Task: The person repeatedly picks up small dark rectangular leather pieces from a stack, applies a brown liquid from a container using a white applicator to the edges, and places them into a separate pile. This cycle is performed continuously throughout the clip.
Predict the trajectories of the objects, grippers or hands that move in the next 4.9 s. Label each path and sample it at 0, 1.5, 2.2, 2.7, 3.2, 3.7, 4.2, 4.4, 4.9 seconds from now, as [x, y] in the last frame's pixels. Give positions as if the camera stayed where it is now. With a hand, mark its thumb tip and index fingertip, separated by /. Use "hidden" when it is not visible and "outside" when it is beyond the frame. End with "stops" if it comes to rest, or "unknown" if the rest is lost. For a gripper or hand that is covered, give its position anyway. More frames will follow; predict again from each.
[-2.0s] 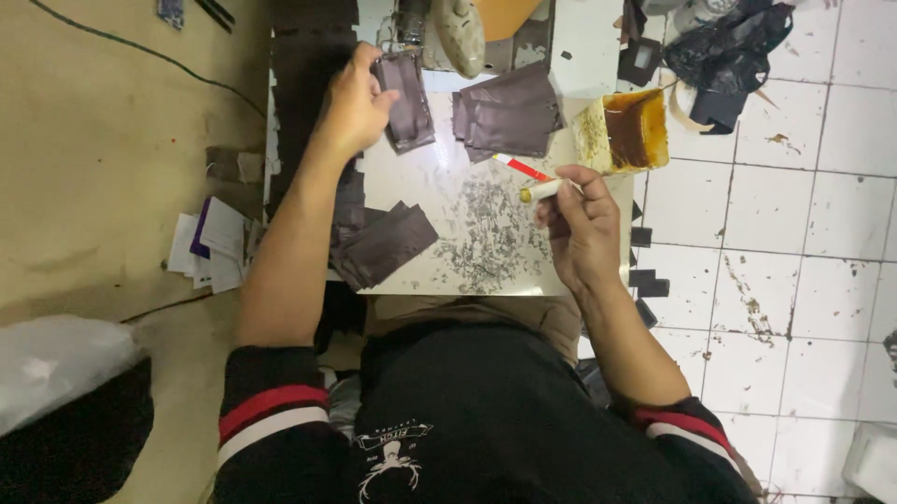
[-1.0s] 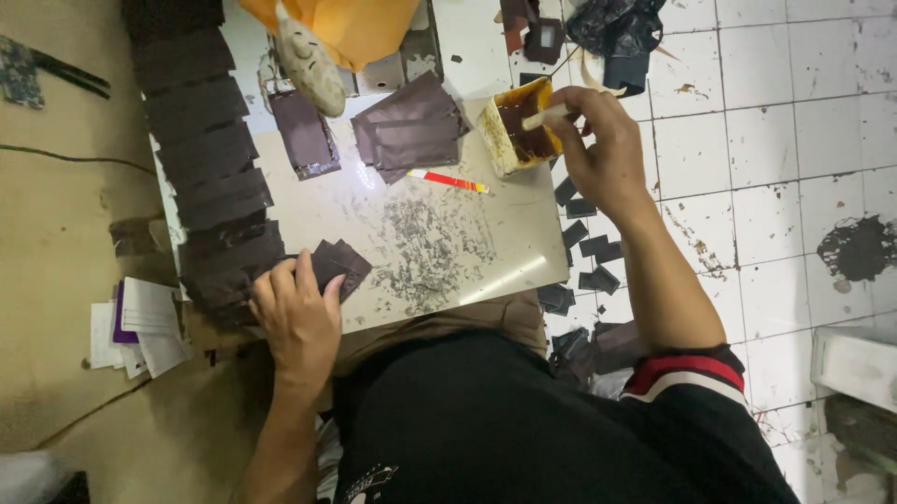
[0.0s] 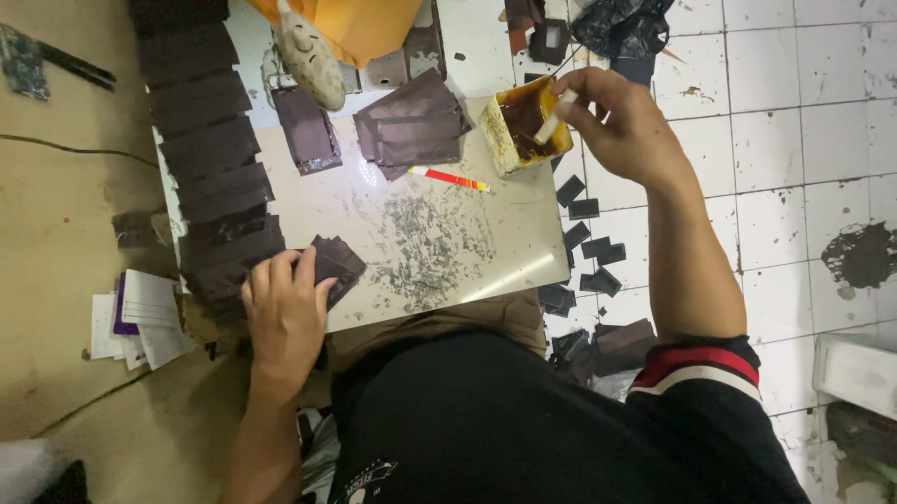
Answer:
white glue applicator: [555, 118] [442, 217] [448, 255] [538, 116] [534, 121] [545, 217] [427, 221] [447, 207] [459, 186]
dark rectangular leather piece: [331, 269] [386, 238] [394, 242] [398, 242] [399, 267] [394, 277] [322, 292] [333, 299] [392, 231]
left hand: [332, 283]/[308, 248] [412, 239]/[404, 229] [415, 246]/[406, 227] [396, 240]/[395, 238] [393, 265]/[406, 249] [412, 267]/[411, 269] [337, 268]/[347, 255] [350, 275]/[361, 264] [411, 229]/[392, 194]
right hand: [560, 105]/[556, 99] [444, 214]/[440, 202] [461, 257]/[448, 247] [546, 113]/[543, 110] [536, 111]/[533, 115] [551, 205]/[535, 194] [441, 213]/[436, 197] [460, 196]/[458, 183] [466, 184]/[466, 170]

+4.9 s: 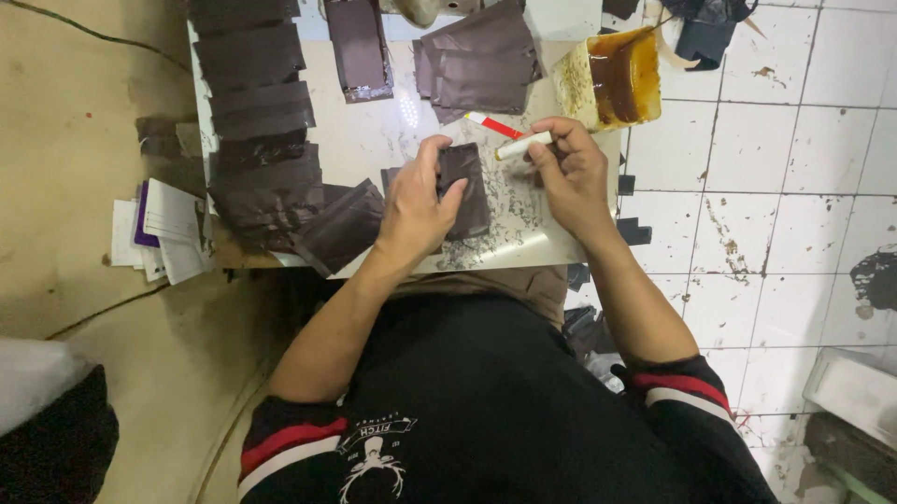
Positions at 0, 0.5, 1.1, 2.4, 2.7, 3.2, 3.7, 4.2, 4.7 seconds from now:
white glue applicator: [523, 146] [493, 138] [492, 181] [493, 188] [487, 207] [490, 214] [495, 206] [499, 222] [524, 199]
dark rectangular leather piece: [461, 190] [460, 183] [456, 184] [451, 195] [447, 196] [445, 195] [444, 182] [437, 169] [430, 62]
left hand: [461, 186]/[447, 143] [459, 183]/[441, 143] [458, 182]/[441, 143] [442, 209]/[396, 168] [440, 210]/[396, 168] [459, 220]/[443, 201] [455, 199]/[446, 183] [445, 191]/[441, 176] [420, 55]/[409, 41]
right hand: [532, 145]/[534, 129] [495, 136]/[493, 121] [496, 181]/[495, 167] [494, 190]/[494, 178] [487, 212]/[488, 199] [498, 220]/[493, 208] [506, 217]/[500, 205] [516, 239]/[500, 228] [530, 202]/[535, 188]

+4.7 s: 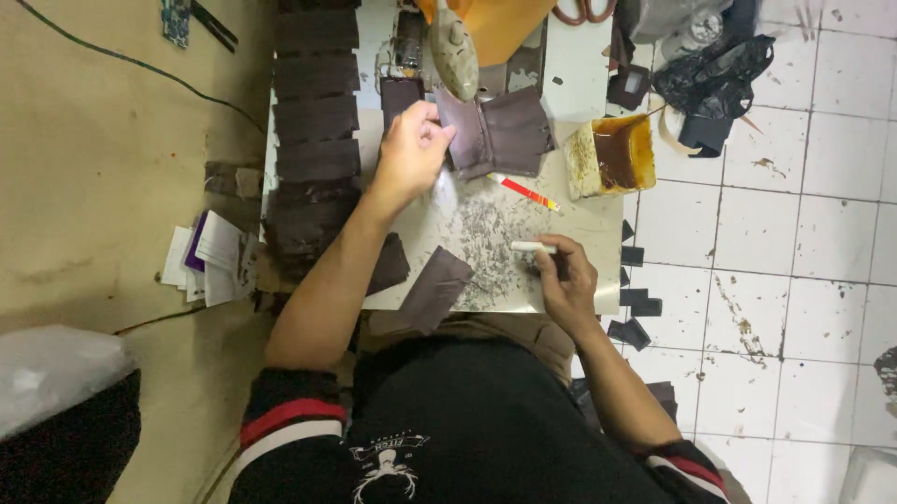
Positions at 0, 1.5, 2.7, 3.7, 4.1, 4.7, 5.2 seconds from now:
white glue applicator: [533, 248] [614, 147] [501, 220] [488, 250] [530, 254] [605, 136] [621, 170]
dark rectangular leather piece: [436, 290] [480, 270] [463, 250] [461, 246] [463, 248] [467, 235] [467, 239]
left hand: [452, 126]/[444, 115] [463, 265]/[487, 251] [466, 238]/[460, 229] [464, 239]/[462, 228] [463, 247]/[463, 230] [456, 224]/[449, 200] [459, 230]/[447, 205]
right hand: [538, 250]/[543, 239] [631, 143]/[610, 140] [506, 222]/[503, 211] [495, 253]/[491, 244] [543, 257]/[533, 244] [613, 134]/[608, 131] [631, 162]/[626, 163]

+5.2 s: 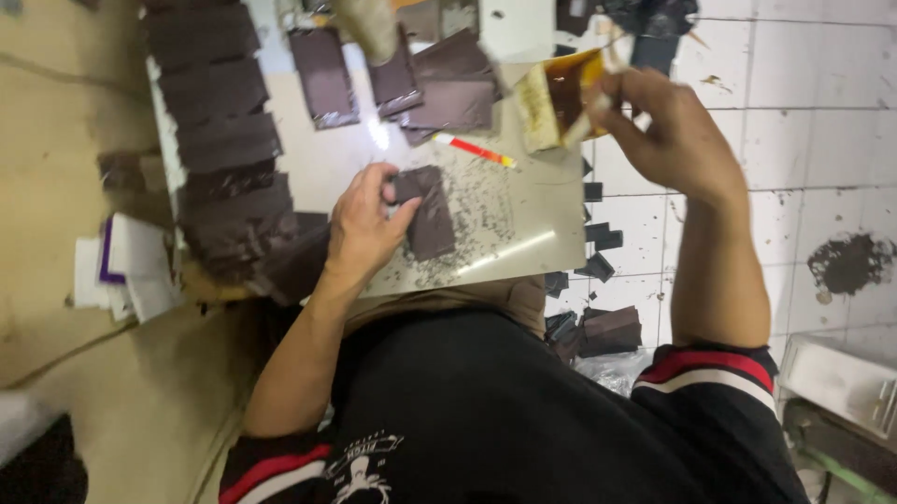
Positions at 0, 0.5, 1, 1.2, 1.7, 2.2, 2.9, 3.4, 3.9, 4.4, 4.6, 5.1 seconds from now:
white glue applicator: [586, 120] [459, 169] [455, 162] [457, 162] [448, 161] [449, 190] [459, 240] [467, 182] [454, 203] [452, 213] [453, 215] [462, 211]
dark rectangular leather piece: [425, 213] [426, 215] [427, 214] [427, 215] [426, 213] [424, 213] [424, 214] [411, 206] [411, 205] [412, 206] [412, 207] [413, 197]
left hand: [414, 203]/[396, 177] [414, 211]/[397, 179] [415, 211]/[398, 179] [416, 211]/[398, 176] [414, 209]/[397, 177] [413, 207]/[397, 177] [411, 205]/[400, 182] [410, 224]/[355, 178] [416, 218]/[353, 168] [409, 222]/[351, 174] [429, 225]/[399, 206] [422, 205]/[407, 196]
right hand: [596, 110]/[590, 111] [467, 167]/[462, 153] [464, 158]/[460, 147] [465, 156]/[461, 145] [459, 157]/[454, 147] [457, 186]/[448, 176] [469, 238]/[458, 230] [477, 180]/[472, 168] [457, 205]/[452, 192] [456, 226]/[455, 209] [459, 228]/[456, 213] [477, 230]/[465, 218]

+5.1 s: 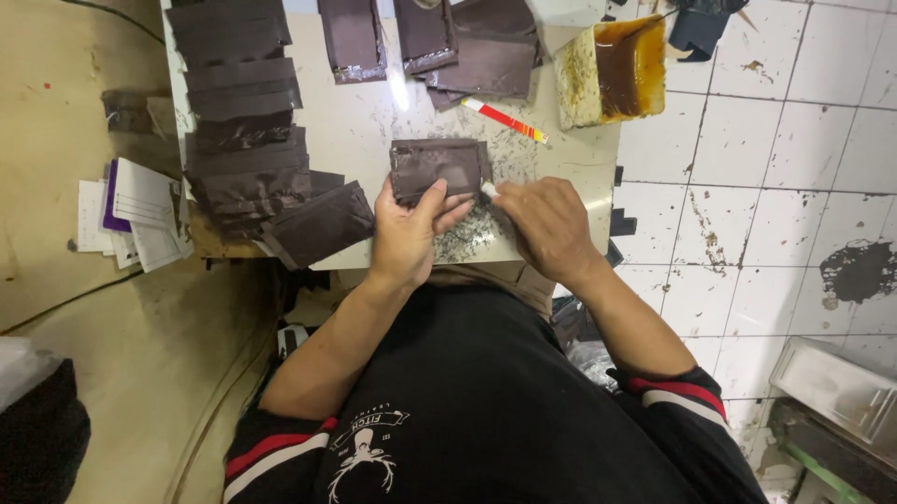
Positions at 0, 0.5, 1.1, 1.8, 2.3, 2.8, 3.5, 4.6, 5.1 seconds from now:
white glue applicator: [491, 190] [516, 210] [526, 195] [635, 68] [646, 81] [650, 183] [561, 149] [487, 161] [484, 182]
dark rectangular leather piece: [437, 169] [448, 129] [503, 27] stops
dark rectangular leather piece: [320, 225] [320, 225] [334, 223] [349, 221] [369, 228] [338, 209] [340, 210] [447, 198] [445, 197]
left hand: [447, 179]/[431, 168] [446, 139]/[428, 126] outside [352, 236]/[334, 198] [362, 213]/[363, 206] [351, 224]/[317, 185] [342, 222]/[317, 206] [452, 184]/[442, 173] [452, 184]/[441, 175]
right hand: [504, 212]/[493, 198] [530, 222]/[522, 214] [536, 203]/[536, 184] [635, 64]/[634, 54] [659, 71]/[650, 66] [673, 167]/[661, 149] [577, 147]/[571, 129] [492, 161]/[490, 145] [490, 183]/[487, 169]

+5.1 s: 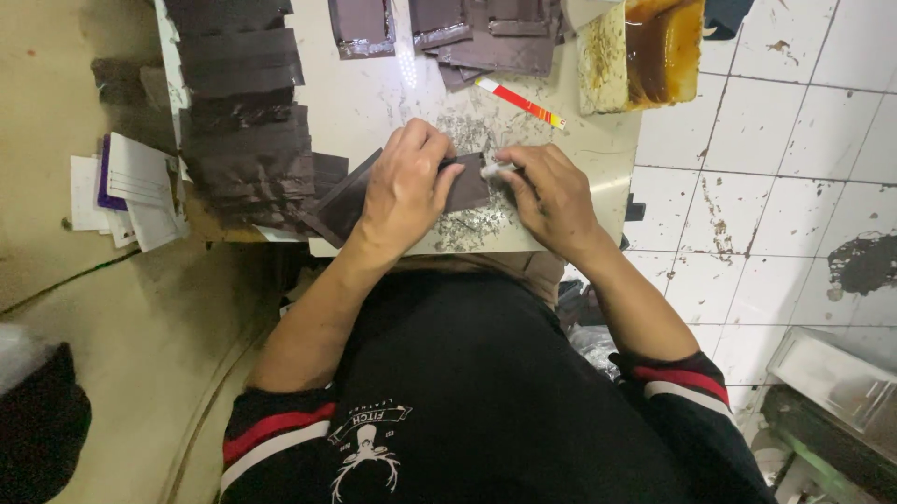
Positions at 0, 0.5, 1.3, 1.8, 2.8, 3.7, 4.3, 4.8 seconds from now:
white glue applicator: [495, 169] [493, 190] [488, 181] [514, 200] [686, 63] [489, 111] [488, 184] [543, 156]
dark rectangular leather piece: [453, 183] [454, 183] [453, 183] [456, 184] [456, 167] [456, 168] [455, 167] [457, 155]
left hand: [460, 169]/[449, 159] [460, 173]/[451, 158] [458, 173]/[450, 161] [458, 177]/[449, 165] [448, 156]/[433, 119] [448, 165]/[432, 120] [447, 165]/[432, 121] [435, 163]/[388, 122]
right hand: [501, 170]/[498, 155] [497, 195]/[488, 182] [497, 188]/[487, 168] [528, 205]/[515, 196] [704, 44]/[697, 38] [496, 108]/[493, 92] [493, 185]/[488, 172] [555, 156]/[553, 136]

